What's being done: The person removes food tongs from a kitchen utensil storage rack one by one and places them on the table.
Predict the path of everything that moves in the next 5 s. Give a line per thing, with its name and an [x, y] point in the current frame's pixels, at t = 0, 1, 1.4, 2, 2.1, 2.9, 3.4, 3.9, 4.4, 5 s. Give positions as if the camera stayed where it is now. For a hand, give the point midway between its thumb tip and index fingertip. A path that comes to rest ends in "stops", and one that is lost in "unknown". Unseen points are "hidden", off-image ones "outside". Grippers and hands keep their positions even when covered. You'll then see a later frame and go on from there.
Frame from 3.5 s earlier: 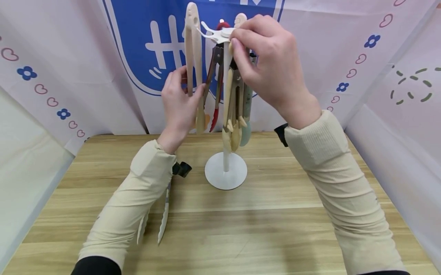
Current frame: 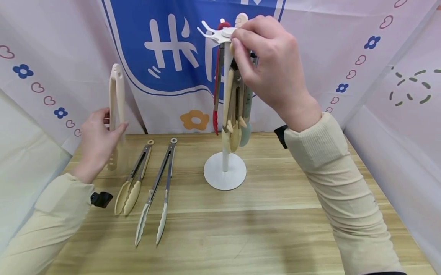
cream plastic tongs: [116, 118] [102, 141] [100, 146] [100, 157] [99, 159] [103, 175] [106, 176] [108, 177] [112, 177] [111, 179]
left hand: [114, 116] [102, 134] [101, 140] [101, 153] [101, 156] [103, 170] [105, 171] [107, 170] [110, 171] [126, 139]

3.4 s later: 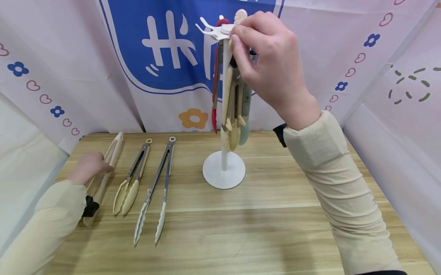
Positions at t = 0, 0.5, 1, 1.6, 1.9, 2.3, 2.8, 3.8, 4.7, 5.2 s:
left hand: [103, 170] [105, 170] [108, 170] [123, 138] [142, 125] [159, 104] [177, 52] [217, 35] stops
right hand: [226, 35] [227, 36] [226, 36] [226, 34] [226, 35] [226, 35] [226, 35] [250, 37] [230, 108] [224, 118]

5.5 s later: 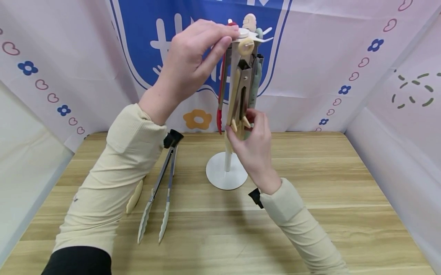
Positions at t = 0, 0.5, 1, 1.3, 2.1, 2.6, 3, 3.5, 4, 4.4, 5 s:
yellow and steel tongs: [240, 98] [243, 98] [252, 101] [264, 106] [288, 116] [298, 128] [300, 137] [299, 150] [296, 159] [295, 166] [293, 170]
right hand: [231, 119] [233, 118] [240, 124] [251, 128] [277, 135] [287, 142] [291, 147] [292, 155] [291, 164] [290, 173] [289, 175]

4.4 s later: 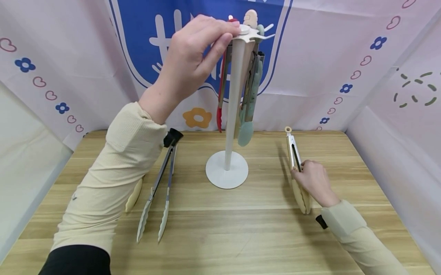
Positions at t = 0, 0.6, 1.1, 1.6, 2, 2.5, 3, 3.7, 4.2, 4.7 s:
yellow and steel tongs: [296, 166] [293, 170] [292, 173] stops
right hand: [290, 173] [289, 174] [289, 176] [287, 174] [280, 146] [273, 119] [260, 112] [246, 109] [240, 108] [243, 108]

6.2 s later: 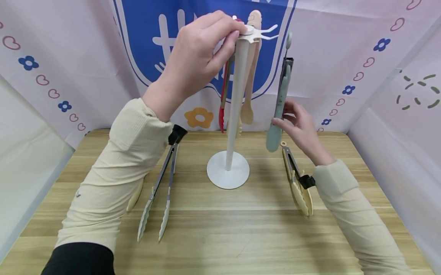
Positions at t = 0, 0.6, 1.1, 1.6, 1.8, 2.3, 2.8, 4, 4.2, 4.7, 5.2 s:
mint green and steel tongs: [283, 95] [292, 106] [304, 114] [313, 123] [315, 129] [320, 142] [324, 155] [319, 174] stops
right hand: [270, 111] [284, 118] [296, 123] [306, 130] [309, 135] [314, 146] [317, 158] [311, 178] stops

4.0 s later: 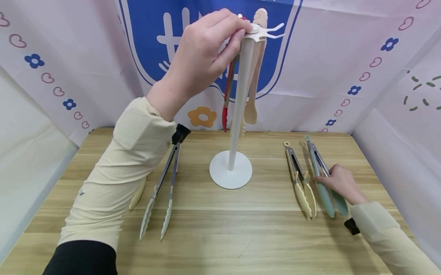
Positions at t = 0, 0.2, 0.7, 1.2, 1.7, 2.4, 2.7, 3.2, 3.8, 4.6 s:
right hand: [315, 179] [315, 181] [314, 181] [314, 182] [314, 161] [302, 130] [294, 121] [278, 109] [264, 97] [250, 89]

